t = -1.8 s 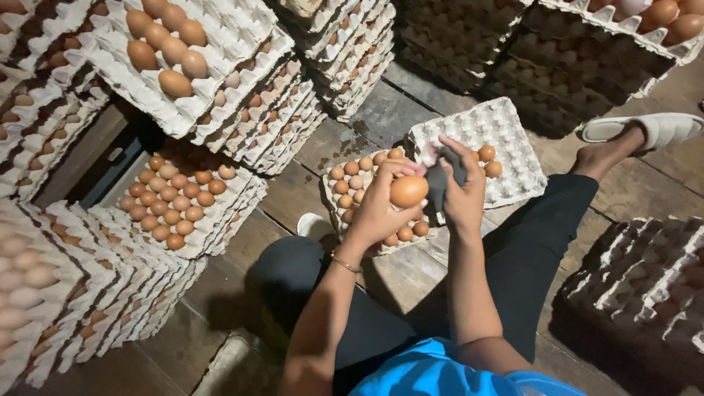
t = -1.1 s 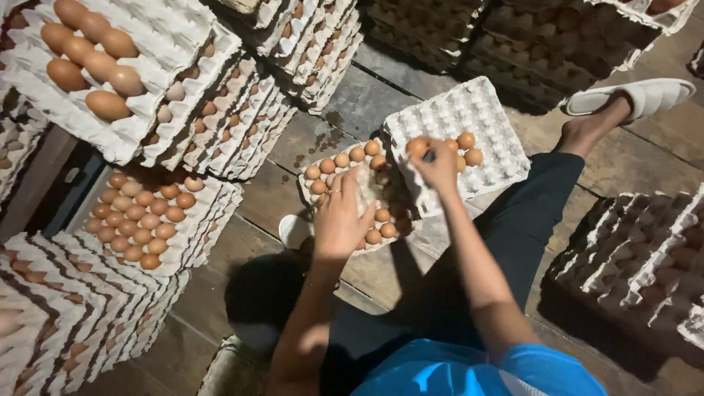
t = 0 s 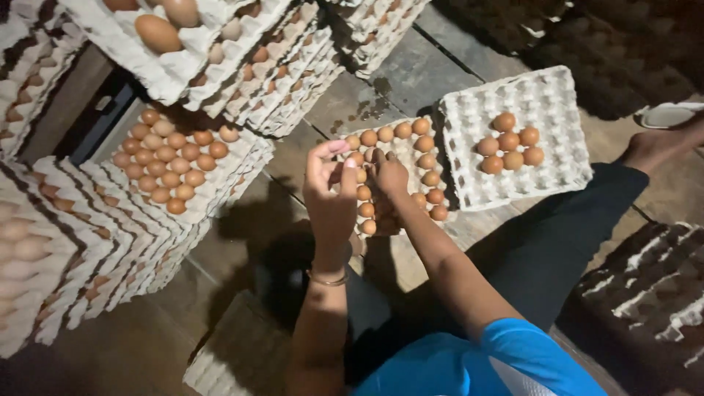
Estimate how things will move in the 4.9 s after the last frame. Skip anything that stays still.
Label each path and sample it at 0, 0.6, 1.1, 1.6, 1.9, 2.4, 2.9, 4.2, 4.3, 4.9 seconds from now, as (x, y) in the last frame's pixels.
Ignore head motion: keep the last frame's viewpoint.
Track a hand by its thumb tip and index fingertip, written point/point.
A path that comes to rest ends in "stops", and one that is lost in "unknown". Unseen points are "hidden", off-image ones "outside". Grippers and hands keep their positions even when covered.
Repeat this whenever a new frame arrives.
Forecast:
dark gray scrubbing pad: hidden (403, 185) (453, 199) (456, 224) (422, 231) (399, 230) (406, 193) (370, 228) (368, 226) (357, 210)
pale brown egg: (384, 154) (377, 160) (414, 202) (372, 197) (380, 197) (386, 204) (376, 233) hidden hidden (339, 207)
left hand: (350, 162)/(342, 144) (370, 171)/(358, 154) (416, 180)/(411, 163) (358, 149)/(399, 159) (371, 151)/(402, 154) (370, 158)/(397, 162) (380, 190)/(387, 199) (351, 195)/(379, 188) (349, 199)/(378, 193) (341, 159)/(365, 158)
right hand: (370, 167)/(377, 151) (393, 161)/(399, 149) (435, 204)/(461, 163) (476, 220)/(483, 197) (418, 233)/(450, 193) (397, 226)/(412, 211) (397, 161)/(394, 170) (354, 203)/(347, 176) (355, 198)/(344, 176) (361, 187)/(353, 156)

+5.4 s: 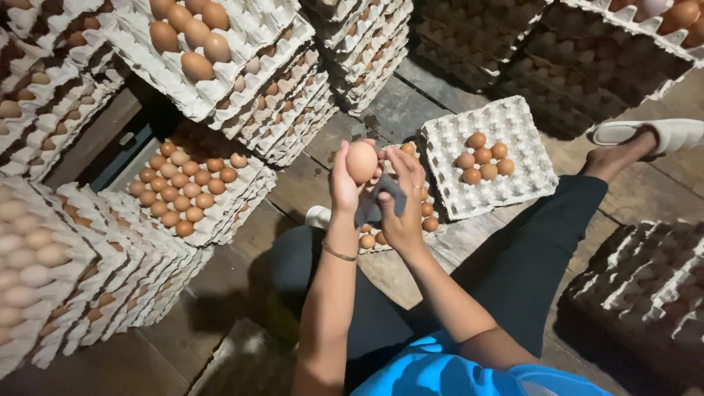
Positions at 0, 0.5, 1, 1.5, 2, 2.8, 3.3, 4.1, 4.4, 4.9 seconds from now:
dark gray scrubbing pad: (381, 200) (389, 175) (393, 170) (408, 176) (414, 181) (426, 190) (433, 183) (450, 170) (433, 175) (428, 182)
pale brown egg: (361, 162) (368, 171) (373, 170) (382, 186) (392, 182) (411, 184) (416, 169) (428, 162) (412, 164) (409, 171)
left hand: (344, 141)/(372, 141) (361, 142)/(379, 153) (364, 145)/(383, 139) (365, 172)/(369, 162) (383, 179)/(383, 164) (414, 194)/(406, 173) (427, 177)/(427, 153) (426, 176)/(431, 140) (410, 174)/(416, 143) (425, 199)/(418, 153)
right hand: (381, 196)/(387, 150) (389, 151)/(382, 155) (380, 159)/(384, 135) (399, 151)/(396, 171) (410, 155)/(412, 182) (410, 163)/(408, 160) (449, 149)/(416, 161) (460, 140)/(433, 152) (445, 147)/(428, 162) (421, 154)/(409, 154)

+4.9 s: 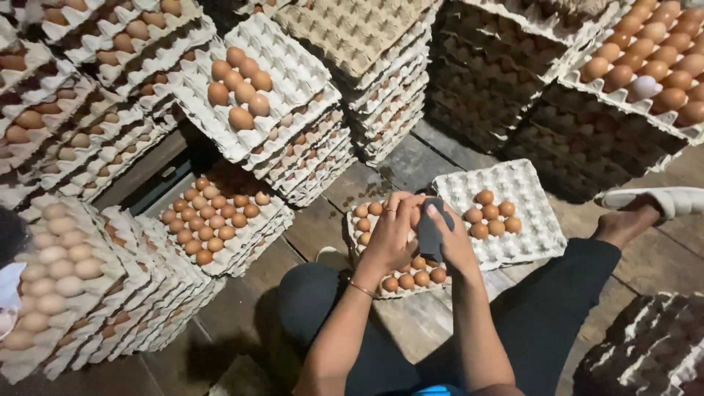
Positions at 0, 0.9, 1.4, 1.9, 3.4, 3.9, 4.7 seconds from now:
dark gray scrubbing pad: (431, 228) (445, 232) (457, 220) (444, 216) (442, 217) (482, 209) hidden
pale brown egg: (414, 217) (426, 208) (435, 223) (425, 224) (421, 211) (469, 212) (466, 199)
left hand: (426, 242)/(423, 201) (423, 224)/(418, 194) (438, 242)/(441, 204) (424, 247)/(432, 209) (414, 232)/(422, 193) (411, 235)/(416, 198) (360, 209)/(352, 182)
right hand: (425, 202)/(415, 201) (433, 204)/(420, 200) (441, 188)/(439, 211) (441, 196)/(439, 212) (417, 223)/(430, 203) (463, 215)/(477, 200) (443, 208)/(443, 202)

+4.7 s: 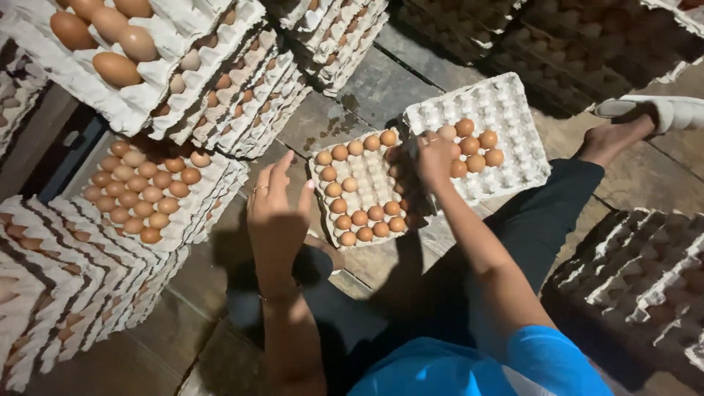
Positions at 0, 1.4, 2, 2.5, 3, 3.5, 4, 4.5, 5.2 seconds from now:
dark gray scrubbing pad: hidden (426, 204) (422, 209) (407, 210) (392, 205) (394, 202) (375, 218) (387, 226) (362, 205)
brown egg: (395, 171) (382, 182) (395, 167) (390, 177) (380, 177) (376, 166) (373, 155) (361, 155) (355, 167)
left hand: (311, 186)/(293, 155) (380, 214)/(371, 177) (395, 180)/(418, 168) (377, 194)/(395, 190) (362, 204)/(380, 186) (369, 192)/(385, 165) (358, 167)/(381, 162) (332, 163)/(371, 153) (347, 168)/(354, 164)
right hand: (417, 146)/(417, 139) (428, 201)/(435, 173) (440, 186)/(451, 188) (408, 218)/(400, 190) (405, 209)/(389, 178) (384, 202)/(381, 171) (368, 234)/(368, 201) (391, 232)/(394, 197) (373, 196)/(361, 168)

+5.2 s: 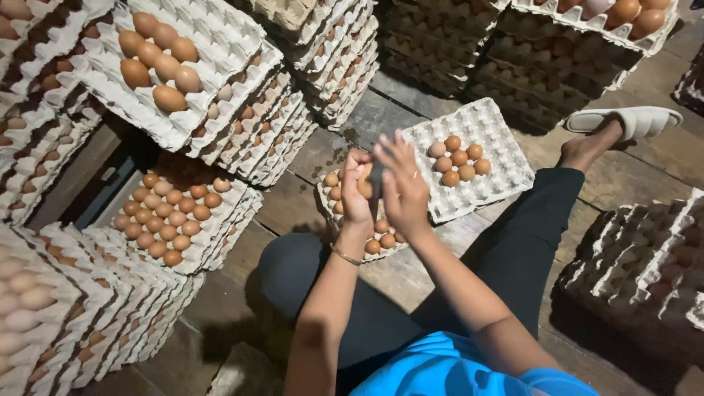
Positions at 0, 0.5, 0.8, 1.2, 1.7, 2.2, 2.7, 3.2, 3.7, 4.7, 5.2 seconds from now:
dark gray scrubbing pad: (376, 179) (387, 165) (363, 202) (365, 203) (359, 187) (361, 192) (363, 196) (377, 192) (406, 181) (371, 207) (392, 182)
brown egg: (363, 183) (376, 184) (364, 170) (366, 164) (367, 164) (369, 166) (371, 169) (373, 171) (392, 189) (378, 169) (371, 164)
left hand: (360, 162)/(366, 159) (366, 166)/(374, 165) (357, 156)/(369, 153) (355, 152)/(375, 139) (358, 149)/(381, 148) (363, 150)/(375, 151) (371, 156)/(373, 154) (370, 156)/(369, 156) (393, 171)/(392, 165) (365, 154)/(367, 148) (388, 169)/(386, 150)
right hand: (385, 170)/(374, 148) (395, 150)/(377, 146) (367, 203)/(357, 182) (367, 211)/(358, 190) (362, 202)/(352, 181) (357, 197)/(351, 183) (369, 193)/(360, 177) (387, 186)/(376, 169) (418, 162)/(400, 154) (378, 198)/(363, 188) (404, 163)/(380, 157)

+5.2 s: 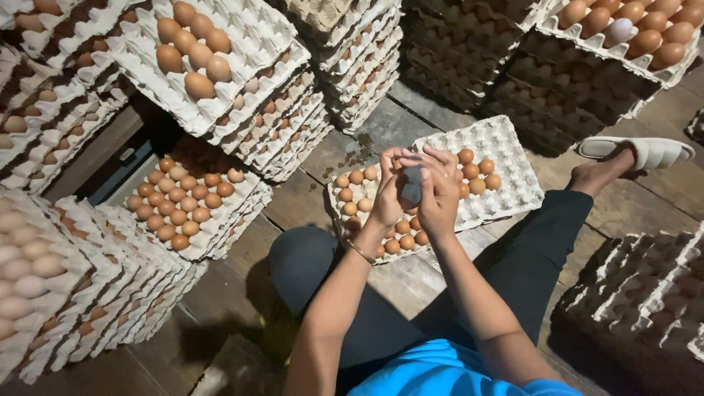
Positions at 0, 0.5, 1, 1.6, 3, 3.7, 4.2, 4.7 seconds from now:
dark gray scrubbing pad: (411, 185) (416, 211) (404, 160) (409, 167) (397, 178) (384, 174) (408, 175) (378, 188)
brown egg: (389, 167) (383, 162) (399, 186) (388, 182) (376, 157) (381, 157) stops
left hand: (406, 174)/(406, 155) (368, 142)/(391, 141) (373, 144)/(407, 150) (357, 145)/(405, 146) (349, 138)/(385, 135) (373, 152)/(387, 163) (370, 143)/(391, 134) (374, 145)/(393, 144)
right hand: (425, 168)/(401, 160) (424, 204)/(411, 186) (405, 142)/(390, 147) (406, 150)/(387, 159) (392, 198)/(387, 190) (388, 155)/(374, 152) (422, 157)/(414, 152) (381, 188)/(374, 179)

